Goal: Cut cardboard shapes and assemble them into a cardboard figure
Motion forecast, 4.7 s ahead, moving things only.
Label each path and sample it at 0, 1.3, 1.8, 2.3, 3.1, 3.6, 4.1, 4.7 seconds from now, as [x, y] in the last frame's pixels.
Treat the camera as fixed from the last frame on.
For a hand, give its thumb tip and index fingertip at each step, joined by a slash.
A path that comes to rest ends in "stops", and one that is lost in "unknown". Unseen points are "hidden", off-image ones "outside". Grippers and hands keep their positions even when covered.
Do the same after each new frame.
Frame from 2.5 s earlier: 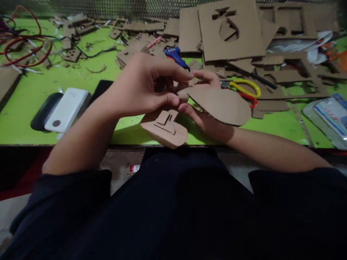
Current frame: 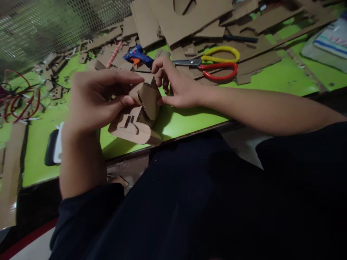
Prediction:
left hand: [139, 99]/[140, 77] [138, 97]/[149, 92] [132, 98]/[146, 97] [133, 105]/[145, 102] [133, 105]/[148, 101] [131, 100]/[147, 104] [135, 102]/[143, 95] [134, 99]/[143, 101]
right hand: [157, 107]/[149, 76] [199, 190]/[163, 168] [211, 177]/[187, 163] [182, 159]/[172, 148] [178, 92]/[185, 89] unknown

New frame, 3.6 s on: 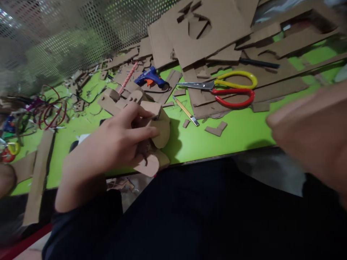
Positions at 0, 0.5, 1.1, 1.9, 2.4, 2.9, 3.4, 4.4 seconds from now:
cardboard piece with teardrop-shaped flap: [160, 130] [159, 128] [156, 129] [68, 69] [54, 69] [43, 67] [9, 65] [51, 72]
cardboard camera model: [122, 101] [122, 101] [122, 101] [121, 110] [121, 113] [102, 95] [23, 21] [92, 46]
left hand: [144, 134]/[158, 134] [147, 133]/[155, 126] [147, 133]/[155, 133] [57, 78]/[60, 74] [47, 78]/[55, 79] [34, 80]/[34, 79] [12, 83]/[15, 83] [48, 83]/[46, 78]

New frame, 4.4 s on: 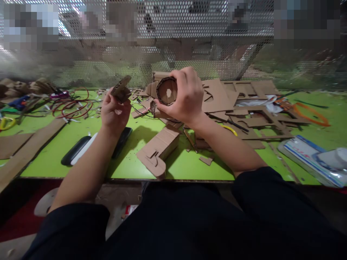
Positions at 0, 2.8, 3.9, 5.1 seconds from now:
cardboard piece with teardrop-shaped flap: [121, 90] [128, 96] [139, 101] [157, 101]
cardboard camera model: [165, 92] hidden [155, 119] [155, 119]
left hand: [117, 94]/[114, 91] [120, 96]/[122, 95] [136, 104]/[138, 101] [143, 119]/[146, 100]

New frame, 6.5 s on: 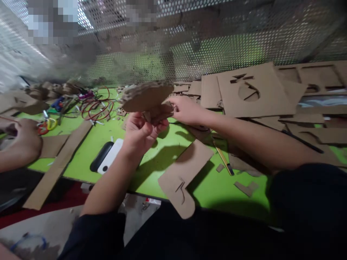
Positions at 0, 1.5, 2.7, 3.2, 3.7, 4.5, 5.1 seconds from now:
cardboard piece with teardrop-shaped flap: [148, 100] [182, 120] [175, 138] [171, 128] [173, 127] [177, 127] [173, 143]
blue hot glue gun: [205, 133] [205, 133] [205, 133] [205, 133] [198, 110] [203, 119] [205, 128]
left hand: [150, 124]/[152, 114] [170, 131]/[170, 125] [186, 162]/[176, 128] [186, 151]/[170, 130] unknown
right hand: [163, 114]/[164, 111] [182, 124]/[183, 129] [182, 172]/[167, 131] [191, 108]/[202, 112] [192, 115]/[198, 112] [177, 120]/[188, 123] [197, 128]/[199, 128]

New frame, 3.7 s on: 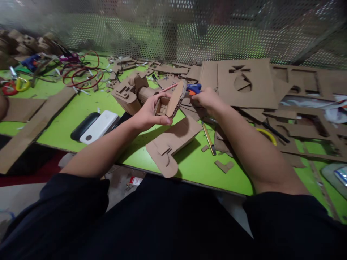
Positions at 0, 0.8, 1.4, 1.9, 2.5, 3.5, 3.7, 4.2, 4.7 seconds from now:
cardboard piece with teardrop-shaped flap: [168, 98] [171, 99] [166, 118] [169, 133] [170, 136] [168, 143] [168, 144] stops
blue hot glue gun: [194, 89] [201, 60] [207, 85] [214, 114] [212, 114] [215, 120] [218, 122] stops
right hand: [188, 98]/[193, 95] [173, 85]/[184, 93] [192, 95]/[193, 102] [198, 127]/[198, 121] [189, 133]/[199, 124] [194, 132]/[204, 131] [197, 133]/[203, 131] [201, 134]/[202, 133] [198, 134]/[205, 133]

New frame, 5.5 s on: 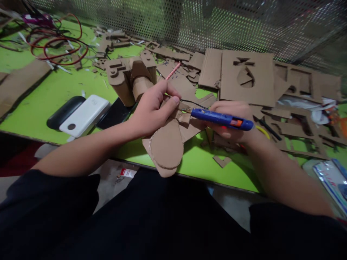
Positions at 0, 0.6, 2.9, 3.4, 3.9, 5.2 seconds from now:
cardboard piece with teardrop-shaped flap: [168, 140] [168, 140] [168, 136] [174, 128] [177, 121] [180, 124]
blue hot glue gun: [221, 119] [221, 120] hidden [244, 85] [232, 64] [232, 68]
left hand: [181, 98]/[175, 101] [183, 98]/[175, 101] [181, 93]/[173, 98] [169, 85]/[167, 86] [166, 81]/[166, 81] [173, 86]/[171, 87]

